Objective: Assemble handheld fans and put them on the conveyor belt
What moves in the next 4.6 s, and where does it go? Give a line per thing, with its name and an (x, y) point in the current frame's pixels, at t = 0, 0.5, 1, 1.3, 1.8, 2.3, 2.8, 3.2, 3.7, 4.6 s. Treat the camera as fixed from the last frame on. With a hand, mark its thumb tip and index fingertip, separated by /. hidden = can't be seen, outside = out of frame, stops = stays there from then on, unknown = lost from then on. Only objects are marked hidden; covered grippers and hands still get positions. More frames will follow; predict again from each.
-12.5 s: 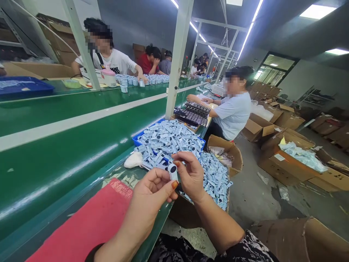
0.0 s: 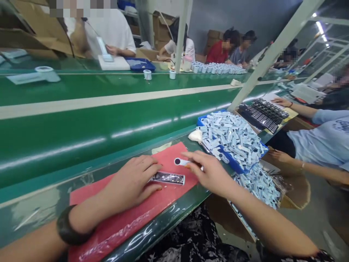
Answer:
light blue handheld fan body: (164, 178) (148, 177) (163, 188) (161, 200) (181, 199) (184, 179) (159, 111) (170, 100) stops
small blue cover with black button: (182, 162) (162, 177) (165, 184) (161, 194) (164, 195) (161, 187) hidden hidden hidden hidden
small blue cover with black button: hidden hidden hidden hidden hidden hidden hidden hidden (227, 128) (184, 128)
left hand: (162, 182)/(163, 170) (160, 176)/(163, 177) (160, 185)/(163, 182) (160, 197)/(166, 185) (161, 196)/(166, 186) (161, 197)/(165, 182) (145, 106)/(148, 110) (173, 137)/(177, 133) (191, 164)/(196, 168) (177, 138)/(176, 128)
right hand: (190, 162)/(181, 157) (166, 178)/(168, 179) (164, 193)/(164, 171) (165, 197)/(160, 181) (163, 197)/(159, 180) (166, 193)/(160, 181) (169, 182)/(168, 169) (163, 183)/(160, 177) (227, 129)/(223, 126) (184, 127)/(182, 125)

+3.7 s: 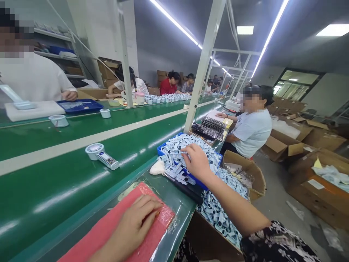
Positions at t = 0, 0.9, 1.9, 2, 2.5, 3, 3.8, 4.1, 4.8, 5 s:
small blue cover with black button: (184, 153) (138, 171) (104, 197) (105, 198) (105, 202) (107, 204) (109, 205) stops
left hand: (155, 211)/(163, 212) (130, 187)/(130, 173) (102, 199)/(100, 197) (103, 200)/(103, 195) (104, 200)/(105, 199) (108, 202)/(107, 202) (108, 204)/(111, 203) stops
right hand: (184, 154)/(181, 152) (138, 169)/(134, 168) (115, 199)/(107, 199) (115, 199)/(109, 200) (113, 203)/(109, 207) (118, 207)/(112, 211) (116, 211)/(115, 209) stops

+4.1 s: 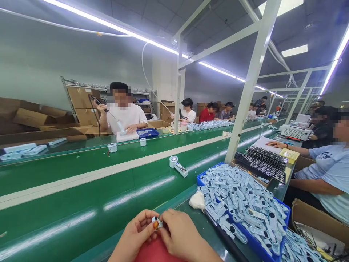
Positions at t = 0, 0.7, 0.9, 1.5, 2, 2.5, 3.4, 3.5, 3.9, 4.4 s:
left hand: (160, 220)/(160, 220) (159, 222)/(160, 223) (159, 223)/(160, 222) (160, 222)/(160, 222) (161, 222)/(161, 223) (161, 222)/(160, 224) (155, 215)/(155, 210) (155, 215)/(155, 209) (156, 214)/(156, 208) (149, 211)/(149, 206)
right hand: (161, 233)/(160, 228) (162, 232)/(160, 230) (162, 232)/(160, 230) (161, 232)/(160, 230) (161, 232)/(160, 229) (162, 232)/(160, 230) (166, 225)/(164, 221) (165, 225)/(163, 220) (158, 224)/(160, 218) (161, 229)/(160, 227)

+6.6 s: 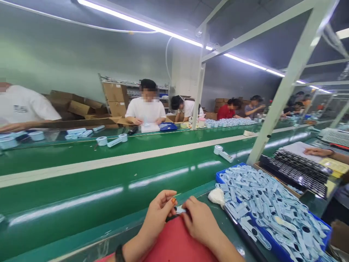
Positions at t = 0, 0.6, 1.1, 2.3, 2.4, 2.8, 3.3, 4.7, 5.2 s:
light blue handheld fan body: hidden outside (9, 225) outside outside outside (174, 182) (184, 169) (184, 169)
light blue handheld fan body: hidden outside hidden hidden hidden hidden hidden outside (167, 261)
small blue cover with black button: (179, 210) (184, 211) (184, 199) outside outside outside hidden hidden hidden
small blue cover with black button: hidden hidden hidden hidden hidden hidden (236, 209) hidden (188, 245)
left hand: (177, 199)/(178, 196) (12, 207)/(17, 196) (18, 227)/(2, 229) outside outside outside (167, 178)/(173, 179) outside outside/(164, 242)
right hand: (186, 214)/(181, 214) (185, 218)/(186, 216) (188, 203)/(186, 202) outside/(178, 249) outside/(177, 251) outside/(176, 260) (239, 216)/(237, 210) unknown

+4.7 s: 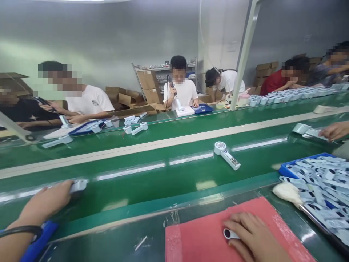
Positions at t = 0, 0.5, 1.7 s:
light blue handheld fan body: (76, 186) (247, 238) (263, 261)
small blue cover with black button: hidden (256, 230) outside
left hand: (77, 186)/(77, 189) (237, 244)/(241, 227) outside

